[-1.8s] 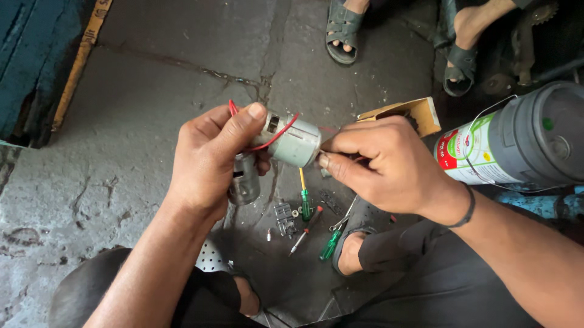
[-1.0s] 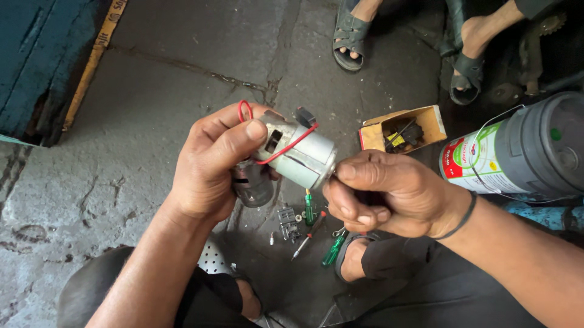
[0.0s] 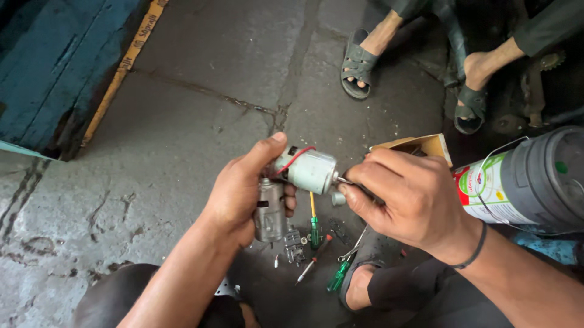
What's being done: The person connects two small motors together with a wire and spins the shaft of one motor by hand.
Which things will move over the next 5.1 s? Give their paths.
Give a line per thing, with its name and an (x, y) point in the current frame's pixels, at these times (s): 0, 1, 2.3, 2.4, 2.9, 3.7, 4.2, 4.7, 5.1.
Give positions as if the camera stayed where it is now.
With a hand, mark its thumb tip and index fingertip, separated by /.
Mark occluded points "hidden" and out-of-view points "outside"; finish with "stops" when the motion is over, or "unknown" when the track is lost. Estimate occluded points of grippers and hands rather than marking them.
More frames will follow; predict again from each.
light silver DC motor: (308, 169) (311, 170) (318, 173) stops
red wire: (294, 159) (292, 163) (300, 172) stops
left hand: (278, 135)/(294, 168) (274, 136)/(292, 163) (284, 143)/(293, 162) (282, 143)/(293, 160) (285, 146)/(293, 162) (282, 142)/(294, 162) stops
right hand: (345, 186)/(353, 182) (345, 186)/(359, 181) (357, 179)/(348, 199) (355, 182)/(356, 185) (357, 177)/(353, 199) (358, 175)/(357, 185) (355, 178)/(348, 195) (355, 176)/(353, 193) (353, 184)/(357, 191)

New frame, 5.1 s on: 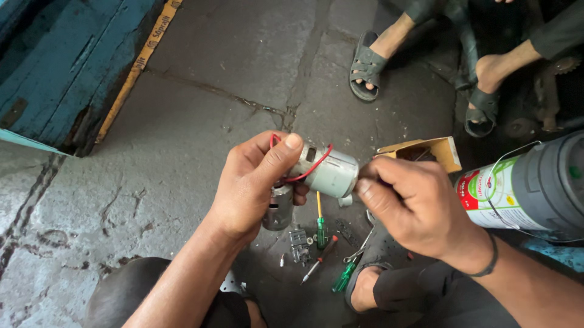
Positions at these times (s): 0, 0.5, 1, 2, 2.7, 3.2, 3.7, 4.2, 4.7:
right hand: (362, 182)/(365, 189) (363, 181)/(365, 190) (361, 181)/(360, 192) (358, 182)/(365, 191) (356, 190)/(364, 189) (356, 188)/(361, 188) (363, 179)/(362, 186) (357, 187)/(363, 173) (362, 182)/(368, 184)

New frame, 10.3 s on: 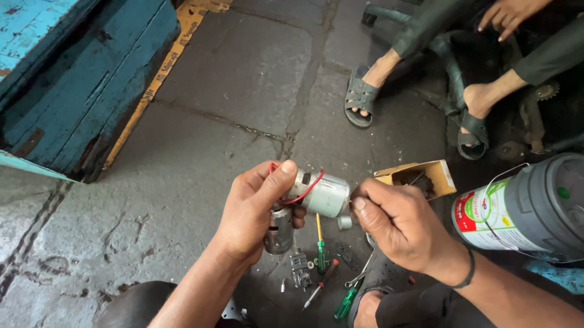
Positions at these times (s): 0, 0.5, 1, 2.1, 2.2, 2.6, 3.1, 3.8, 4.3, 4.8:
right hand: (356, 203)/(362, 214) (355, 206)/(361, 212) (356, 204)/(359, 215) (352, 211)/(355, 211) (353, 211)/(353, 210) (358, 204)/(354, 219) (360, 196)/(362, 229) (353, 210)/(362, 210) (354, 212)/(365, 205) (357, 199)/(356, 218)

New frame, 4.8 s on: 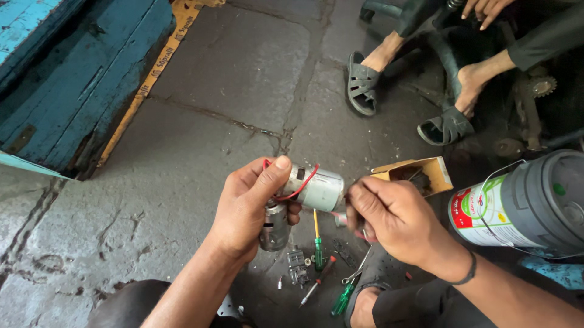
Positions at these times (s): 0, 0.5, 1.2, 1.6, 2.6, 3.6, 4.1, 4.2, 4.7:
light silver DC motor: (317, 188) (317, 189) (322, 189) (328, 210) (352, 234) (317, 187) (321, 191) (323, 191) (318, 187)
dark grey DC motor: (273, 228) (274, 228) (276, 229) (277, 240) hidden (281, 230) stops
red wire: (301, 187) (301, 188) (305, 189) (315, 205) (329, 189) (255, 159) (278, 173) (275, 173) (266, 166)
left hand: (282, 159)/(295, 181) (283, 160)/(296, 181) (288, 163)/(300, 183) (302, 179)/(308, 196) (345, 231)/(340, 216) (290, 176)/(297, 179) (296, 180)/(297, 182) (296, 181)/(297, 183) (289, 177)/(295, 178)
right hand: (353, 192)/(353, 212) (349, 198)/(355, 205) (360, 185)/(351, 199) (357, 196)/(341, 195) (347, 188)/(347, 191) (351, 177)/(342, 209) (349, 200)/(355, 199) (351, 200)/(360, 193) (354, 184)/(345, 205)

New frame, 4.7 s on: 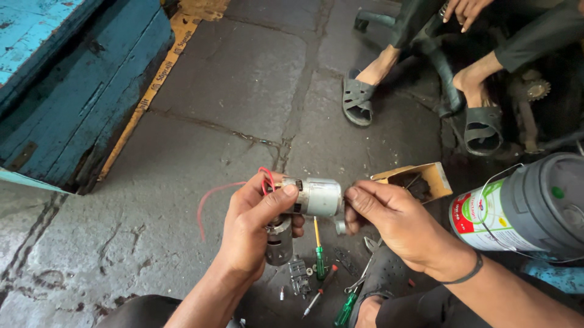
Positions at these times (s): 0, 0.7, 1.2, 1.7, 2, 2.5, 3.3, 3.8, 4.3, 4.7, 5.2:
red wire: (265, 177) (273, 182) (269, 187) (273, 186) (270, 184) (271, 185) (272, 185) (269, 183) stops
right hand: (352, 193)/(344, 214) (353, 210)/(358, 203) (350, 195)/(348, 231) (352, 216)/(355, 202) (351, 197)/(344, 225) (348, 207)/(345, 220) (353, 203)/(345, 220) (345, 212)/(350, 206) (353, 204)/(341, 214) (347, 209)/(339, 219) (351, 198)/(345, 222)

